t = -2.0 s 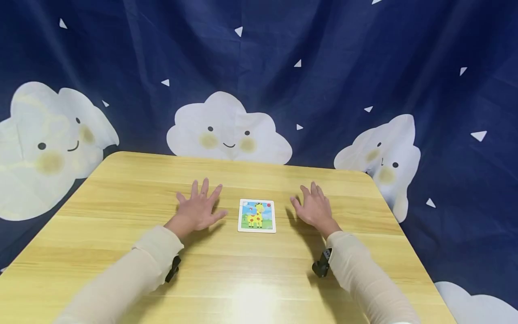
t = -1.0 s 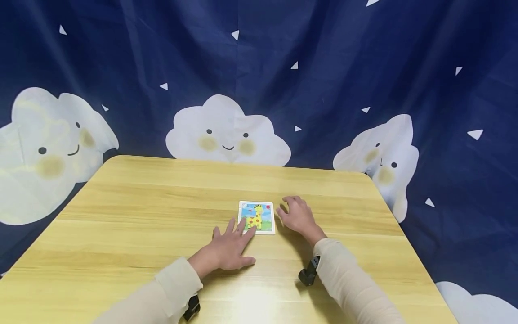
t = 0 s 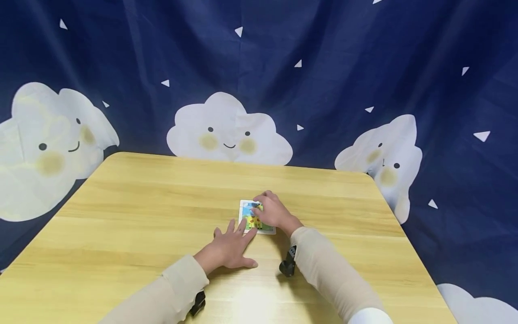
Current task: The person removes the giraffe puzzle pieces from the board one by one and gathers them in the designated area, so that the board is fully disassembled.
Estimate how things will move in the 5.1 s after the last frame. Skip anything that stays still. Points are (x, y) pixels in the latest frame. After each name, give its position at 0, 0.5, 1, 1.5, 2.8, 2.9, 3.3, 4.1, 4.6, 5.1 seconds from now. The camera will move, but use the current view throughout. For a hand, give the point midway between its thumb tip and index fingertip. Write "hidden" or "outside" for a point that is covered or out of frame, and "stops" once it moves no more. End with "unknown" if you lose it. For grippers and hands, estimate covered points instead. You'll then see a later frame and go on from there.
blue sky corner puzzle piece: (248, 207) (248, 207) (248, 207) (248, 207) (248, 206) (248, 206) (248, 206) (253, 204) (273, 204) (286, 209)
right hand: (251, 205) (247, 207) (246, 208) (245, 209) (248, 203) (248, 203) (247, 203) (251, 203) (270, 205) (284, 209)

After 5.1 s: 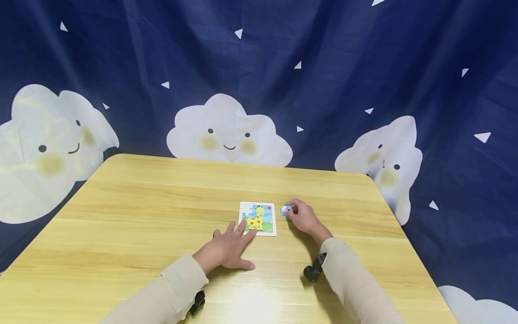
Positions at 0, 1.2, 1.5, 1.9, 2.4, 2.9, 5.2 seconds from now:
right hand: (284, 210) (291, 210) (286, 206) (273, 207) (256, 209) (249, 213) (251, 209)

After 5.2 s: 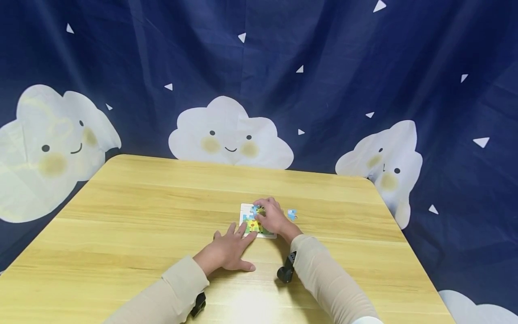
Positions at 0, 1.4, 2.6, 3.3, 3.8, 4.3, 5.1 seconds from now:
giraffe head puzzle piece: (258, 211) (262, 210) (299, 208) (307, 213) stops
right hand: (252, 211) (255, 210) (295, 206) (303, 213) (303, 213) (302, 213) (286, 208)

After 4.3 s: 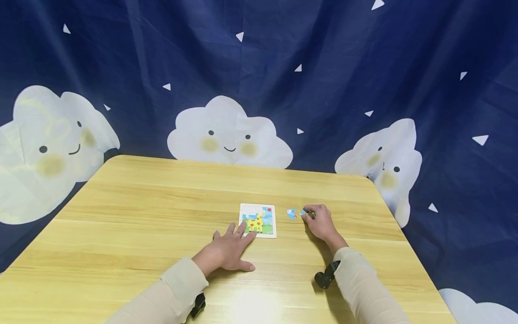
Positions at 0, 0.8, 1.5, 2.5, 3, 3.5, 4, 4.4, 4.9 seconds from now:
right hand: (302, 212) (286, 207) (265, 215) (261, 217) (260, 217) (260, 217) (259, 211) stops

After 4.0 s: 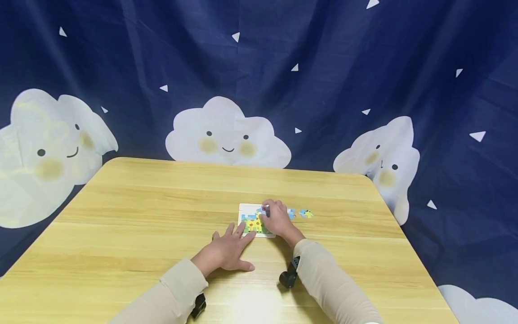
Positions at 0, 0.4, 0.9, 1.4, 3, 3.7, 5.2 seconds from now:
blue corner puzzle piece with red mark: (263, 212) (263, 212) (265, 212) (279, 207) (323, 213) hidden (322, 215)
right hand: (259, 211) (259, 213) (260, 212) (274, 208) (320, 212) (311, 205) (248, 215)

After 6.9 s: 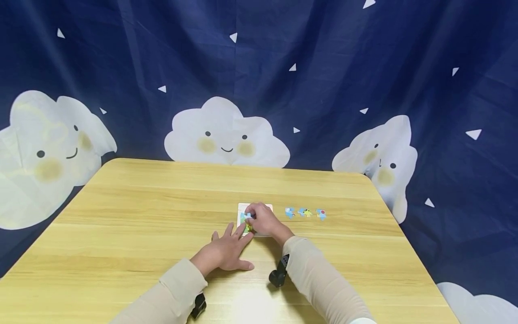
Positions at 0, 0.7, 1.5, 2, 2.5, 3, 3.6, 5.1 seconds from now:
blue and green edge puzzle piece: (245, 217) (245, 217) (258, 214) (279, 222) (289, 224) stops
right hand: (244, 218) (243, 217) (258, 212) (278, 221) (288, 224) (289, 224) (289, 223) (255, 216)

